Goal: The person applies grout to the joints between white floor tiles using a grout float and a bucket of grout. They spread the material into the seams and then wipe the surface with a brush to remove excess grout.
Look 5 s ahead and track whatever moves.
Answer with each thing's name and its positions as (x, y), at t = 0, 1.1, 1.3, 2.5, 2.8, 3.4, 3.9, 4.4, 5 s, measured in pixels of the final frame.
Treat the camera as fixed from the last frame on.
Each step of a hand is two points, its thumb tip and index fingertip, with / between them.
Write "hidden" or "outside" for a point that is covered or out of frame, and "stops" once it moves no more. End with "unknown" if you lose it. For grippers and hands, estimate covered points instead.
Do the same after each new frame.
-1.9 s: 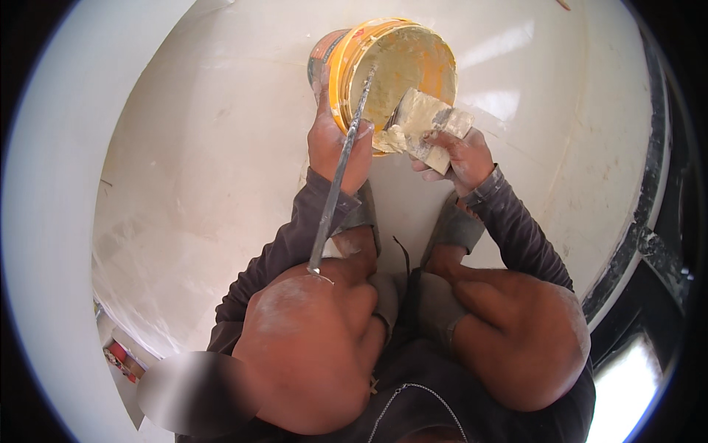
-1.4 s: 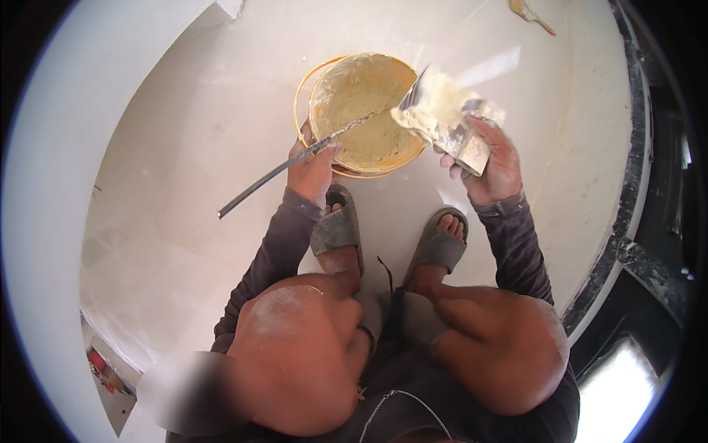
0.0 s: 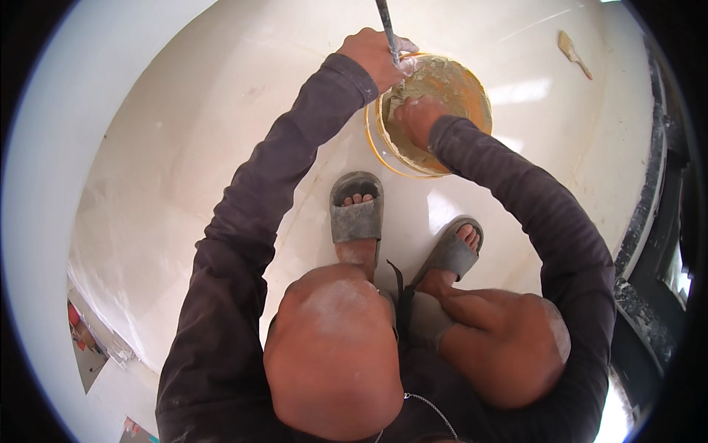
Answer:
yellow grout bucket: (442, 105) (391, 103) (342, 104) (465, 127) (485, 135) (485, 138) (481, 139) (492, 142) (481, 140)
long metal mixing rod: (388, 31) (276, 61) (235, 83) (427, 99) (463, 109) (459, 114) (450, 114) (469, 119) (444, 112)
flat grout scraper: (396, 107) (556, 167) (538, 184) (514, 212) (521, 224) (495, 187) (525, 220) (523, 197) (517, 218)
left hand: (408, 61)/(405, 49) (342, 65)/(346, 50) (296, 73)/(300, 62) (450, 324)/(462, 310) (471, 329)/(476, 312) (462, 331)/(471, 310) (450, 343)/(462, 325) (460, 351)/(477, 336) (445, 344)/(461, 337)
right hand: (411, 121)/(409, 118) (567, 176)/(564, 162) (544, 195)/(544, 182) (510, 230)/(514, 206) (510, 244)/(516, 231) (488, 207)/(490, 198) (514, 233)/(521, 220) (524, 216)/(526, 206) (521, 231)/(522, 215)

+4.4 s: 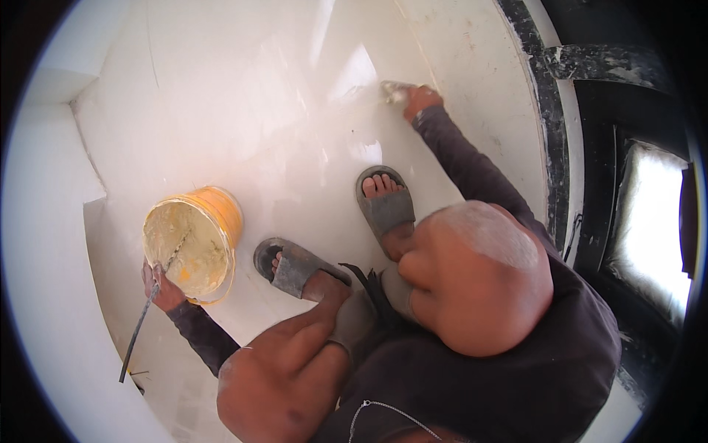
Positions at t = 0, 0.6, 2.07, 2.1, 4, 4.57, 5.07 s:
yellow grout bucket: (193, 240) (187, 254) (194, 239) (194, 243) (189, 294) (149, 234) (115, 219)
long metal mixing rod: (148, 301) (144, 314) (158, 307) (162, 313) (187, 350) (152, 328) (122, 316)
flat grout scraper: (395, 93) (414, 112) (323, 169) (317, 165) (215, 95) (175, 76) (163, 94)
left hand: (345, 376)/(353, 354) (331, 377)/(338, 364) (166, 269)/(166, 259) (165, 277)/(165, 267) (178, 320)/(173, 311) (141, 280)/(138, 270) (111, 265)/(112, 261)
right hand: (414, 105)/(408, 95) (428, 116)/(414, 104) (340, 171)/(336, 165) (334, 168)/(327, 162) (236, 107)/(218, 100) (192, 59)/(170, 83) (176, 73)/(166, 94)

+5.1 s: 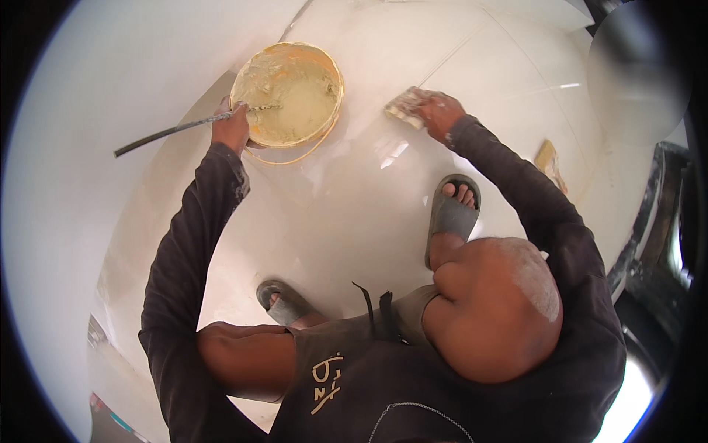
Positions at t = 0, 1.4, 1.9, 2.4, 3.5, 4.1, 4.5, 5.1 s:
yellow grout bucket: (288, 95) (268, 125) (275, 123) (279, 121) (269, 135) (265, 140) (268, 138) (272, 130)
long metal mixing rod: (197, 123) (197, 153) (199, 157) (198, 158) stops
flat grout scraper: (408, 107) (467, 68) (452, 56) (419, 83) (488, 59) (487, 44) (470, 36) (470, 76)
left hand: (243, 103)/(245, 96) (225, 128)/(228, 121) (233, 126)/(236, 119) (235, 124)/(237, 119) (224, 137)/(225, 130) (221, 142)/(223, 135) (222, 139)/(224, 131) (225, 134)/(224, 128)
right hand: (429, 119)/(409, 110) (482, 77)/(459, 64) (462, 66)/(460, 59) (433, 92)/(416, 88) (501, 61)/(477, 51) (504, 55)/(482, 42) (495, 45)/(484, 42) (480, 78)/(459, 74)

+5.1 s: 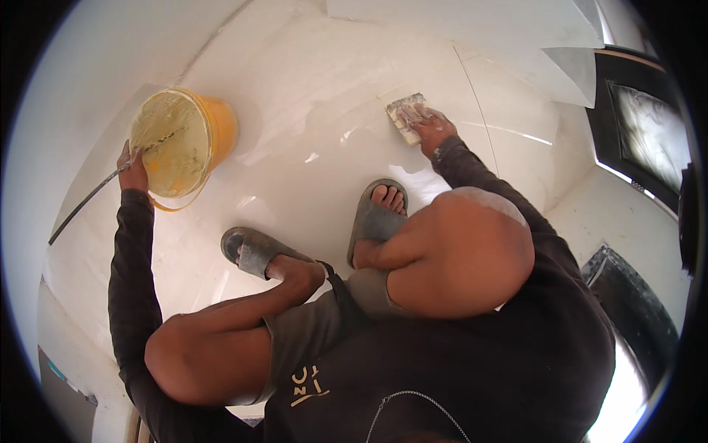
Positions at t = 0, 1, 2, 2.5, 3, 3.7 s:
yellow grout bucket: (183, 141) (188, 124) (201, 119) (207, 111) (211, 102) (213, 110)
long metal mixing rod: (111, 177) (108, 159) (108, 145) (175, 115) (183, 113) (127, 136)
flat grout scraper: (408, 117) (353, 121) (323, 144) (329, 148) (300, 188) (292, 168)
left hand: (137, 147)/(139, 136) (144, 132)/(145, 121) (149, 129)/(149, 117) (151, 124)/(152, 116) (160, 119)/(164, 110) (168, 119)/(165, 106)
right hand: (419, 123)/(397, 111) (363, 134)/(354, 124) (335, 155)/(318, 137) (347, 150)/(331, 140) (322, 195)/(302, 185) (303, 172)/(286, 159)

